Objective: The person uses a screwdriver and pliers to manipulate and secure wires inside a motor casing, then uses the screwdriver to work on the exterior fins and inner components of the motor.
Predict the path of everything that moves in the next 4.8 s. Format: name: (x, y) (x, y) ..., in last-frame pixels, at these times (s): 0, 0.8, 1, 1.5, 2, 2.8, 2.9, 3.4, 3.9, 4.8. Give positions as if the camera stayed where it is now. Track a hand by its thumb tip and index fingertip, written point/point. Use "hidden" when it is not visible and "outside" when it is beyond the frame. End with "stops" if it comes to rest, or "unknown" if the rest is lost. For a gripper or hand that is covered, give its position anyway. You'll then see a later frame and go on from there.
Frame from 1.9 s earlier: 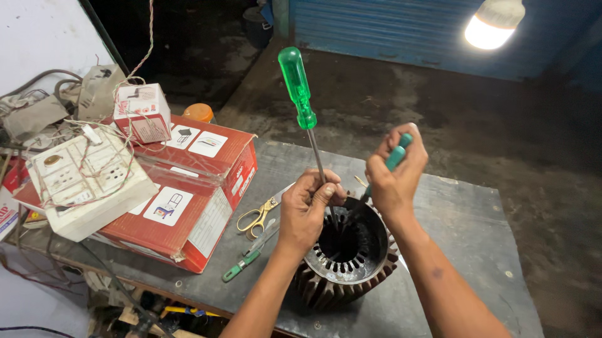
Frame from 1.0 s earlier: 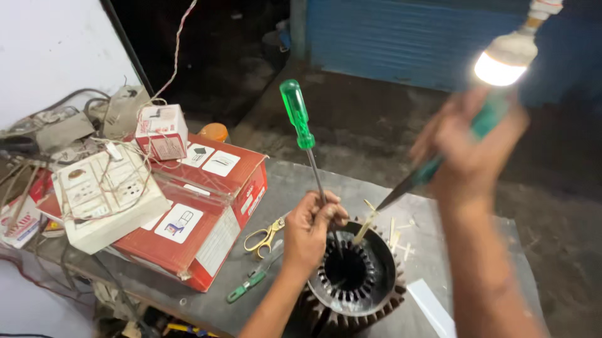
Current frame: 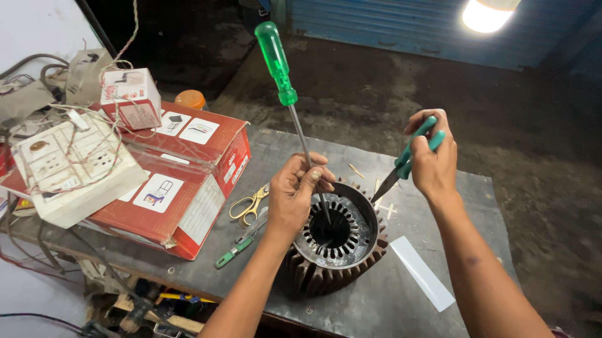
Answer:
green-handled screwdriver: (291, 106) (239, 113) (242, 115) (246, 114) (247, 114) (251, 116) (252, 116) (253, 119) (258, 122) (327, 57)
teal-handled long-nose pliers: (403, 164) (390, 172) (378, 171) (365, 170) (369, 169) (373, 170) (373, 170) (366, 172) (378, 176) (397, 183)
left hand: (319, 169)/(323, 164) (295, 162)/(297, 157) (295, 161)/(296, 155) (296, 161)/(298, 155) (297, 160)/(299, 155) (300, 161)/(302, 158) (299, 162)/(301, 158) (300, 162)/(302, 158) (308, 163)/(310, 157) (327, 134)/(338, 117)
right hand: (422, 140)/(418, 119) (416, 152)/(421, 124) (397, 154)/(406, 124) (377, 149)/(388, 124) (383, 144)/(394, 125) (391, 139)/(400, 127) (394, 133)/(400, 128) (386, 136)/(393, 132) (409, 154)/(414, 139) (413, 165)/(431, 138)

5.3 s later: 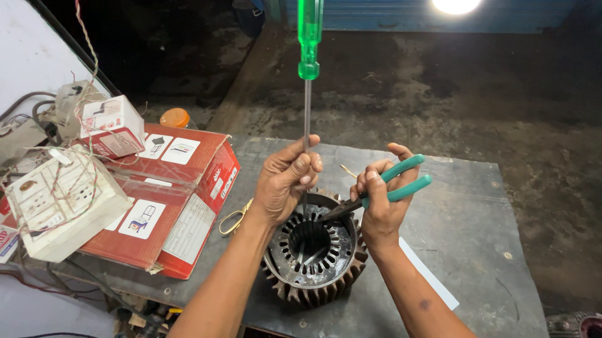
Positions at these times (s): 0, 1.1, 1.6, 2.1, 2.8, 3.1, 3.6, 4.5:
green-handled screwdriver: (309, 79) (335, 87) (363, 96) (329, 102) (229, 133) (175, 171) (143, 232) (209, 256)
teal-handled long-nose pliers: (368, 198) (368, 198) (370, 198) (370, 198) (360, 201) (358, 202) stops
left hand: (304, 159)/(316, 140) (317, 164)/(331, 146) (331, 167)/(346, 152) (318, 168)/(332, 158) (255, 200)/(262, 187) (247, 215)/(245, 206) (236, 237)/(229, 232) (256, 245)/(258, 248)
right hand: (371, 171)/(391, 146) (374, 171)/(391, 148) (376, 172)/(392, 150) (378, 173)/(389, 156) (371, 176)/(382, 158) (369, 179)/(380, 156) (366, 178)/(380, 160) (365, 181)/(378, 168)

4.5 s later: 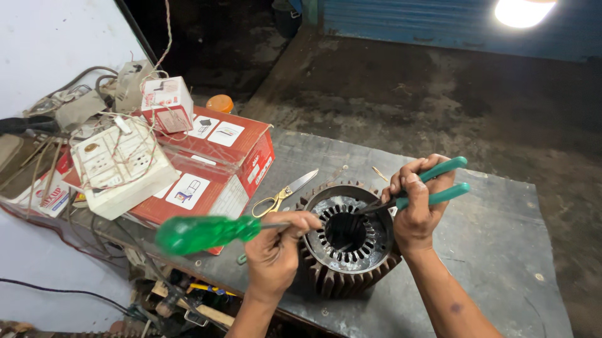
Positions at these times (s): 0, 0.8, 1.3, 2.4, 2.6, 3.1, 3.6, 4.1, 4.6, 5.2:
green-handled screwdriver: (258, 227) (316, 172) (317, 166) (322, 182) (318, 177) (310, 152) (304, 156) (307, 152) (306, 162) (309, 168)
teal-handled long-nose pliers: (399, 200) (402, 201) (396, 191) (378, 199) (376, 195) (371, 195) (368, 202) (367, 202) (358, 214) (355, 221)
left hand: (301, 224)/(304, 226) (323, 208)/(329, 206) (326, 205)/(331, 202) (325, 206)/(332, 200) (324, 203)/(331, 196) (325, 194)/(328, 187) (323, 194)/(326, 190) (323, 195)/(328, 190) (322, 198)/(325, 194) (323, 199)/(324, 197)
right hand: (410, 178)/(425, 167) (413, 185)/(430, 170) (409, 157)/(416, 149) (391, 171)/(401, 156) (387, 165)/(410, 138) (378, 167)/(422, 135) (380, 179)/(410, 151) (383, 176)/(390, 150) (366, 198)/(415, 152) (346, 215)/(405, 171)

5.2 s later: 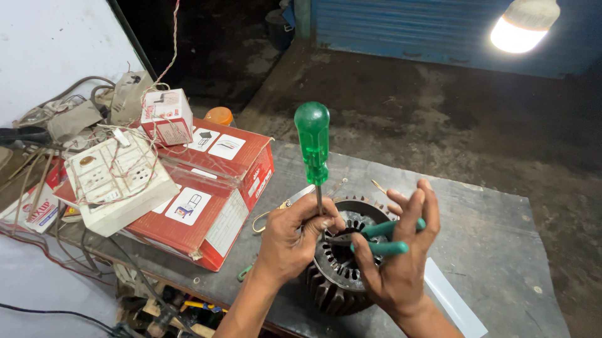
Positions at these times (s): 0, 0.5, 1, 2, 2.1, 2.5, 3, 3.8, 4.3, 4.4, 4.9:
green-handled screwdriver: (318, 184) (315, 177) (310, 174) (272, 176) (279, 190) (294, 217) (272, 201) (278, 185) stops
teal-handled long-nose pliers: (367, 239) (362, 226) (352, 226) (396, 231) (393, 230) (384, 232) (365, 243) (359, 235) (360, 239) (358, 242) (353, 244)
left hand: (332, 216)/(334, 214) (330, 215)/(333, 211) (325, 215)/(330, 211) (318, 222)/(320, 218) (321, 232)/(326, 229) (324, 245)/(327, 241) (312, 232)/(314, 231) (316, 227)/(318, 225) stops
right hand: (356, 233)/(420, 190) (403, 219)/(390, 166) (350, 222)/(340, 182) (420, 188)/(404, 194) (421, 190)/(404, 195) (421, 199)/(397, 213) (391, 223)/(380, 172) (370, 209)/(382, 151) (369, 224)/(372, 160) (366, 227)/(370, 162) (341, 244)/(353, 172)

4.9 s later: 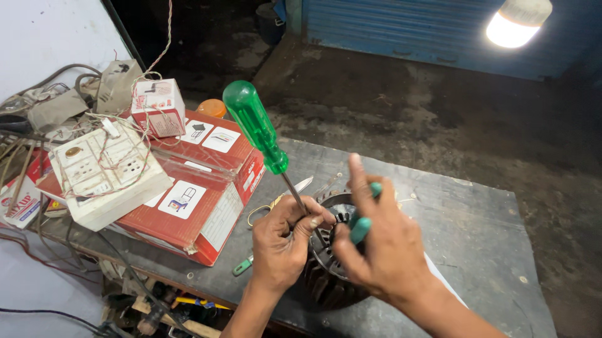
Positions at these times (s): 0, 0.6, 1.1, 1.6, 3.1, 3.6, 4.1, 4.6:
green-handled screwdriver: (281, 171) (273, 169) (269, 164) (280, 160) (323, 164) (378, 177) (422, 173) (418, 180)
teal-handled long-nose pliers: (357, 229) (357, 221) (388, 195) (431, 186) (409, 281) stops
finned metal motor casing: (339, 253) (339, 253) (339, 253) (339, 253) (339, 253) (339, 253) (359, 280) (353, 271)
left hand: (317, 214)/(319, 212) (313, 210)/(314, 206) (314, 209)/(316, 204) (330, 210)/(330, 199) (347, 210)/(351, 203) (358, 223)/(360, 205) (321, 223)/(313, 192) (320, 217)/(330, 194)
right hand: (343, 230)/(357, 158) (346, 206)/(358, 190) (400, 177)/(395, 134) (467, 166)/(467, 142) (418, 222)/(420, 209) (359, 210)/(355, 205) (375, 207)/(380, 218) (385, 200)/(377, 203)

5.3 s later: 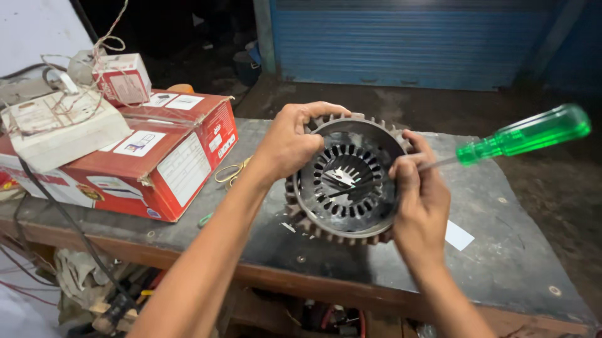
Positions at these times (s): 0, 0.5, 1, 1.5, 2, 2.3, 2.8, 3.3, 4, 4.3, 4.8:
green-handled screwdriver: (459, 158) (365, 163) (445, 136) (395, 210) (434, 221) (429, 242) (415, 249) (410, 288) (403, 324) (407, 316) (395, 304)
finned metal motor casing: (348, 177) (289, 192) (341, 165) (309, 189) (332, 190) (337, 188) (335, 187) (339, 194) (336, 195) (336, 190) (335, 186)
left hand: (321, 144)/(350, 118) (251, 180)/(260, 135) (306, 142)/(326, 108) (267, 193)/(277, 154) (305, 200)/(322, 165) (311, 209)/(335, 179) (304, 206)/(334, 176) (331, 202)/(336, 177) (338, 209)/(348, 177) (323, 200)/(353, 169) (325, 204)/(355, 171)
right hand: (398, 158)/(390, 154) (324, 170)/(325, 176) (394, 142)/(384, 155) (350, 198)/(347, 199) (381, 210)/(376, 204) (382, 216)/(379, 212) (378, 232)/(374, 218) (398, 265)/(365, 232) (381, 274)/(365, 238) (380, 270)/(361, 233) (371, 255)/(356, 224)

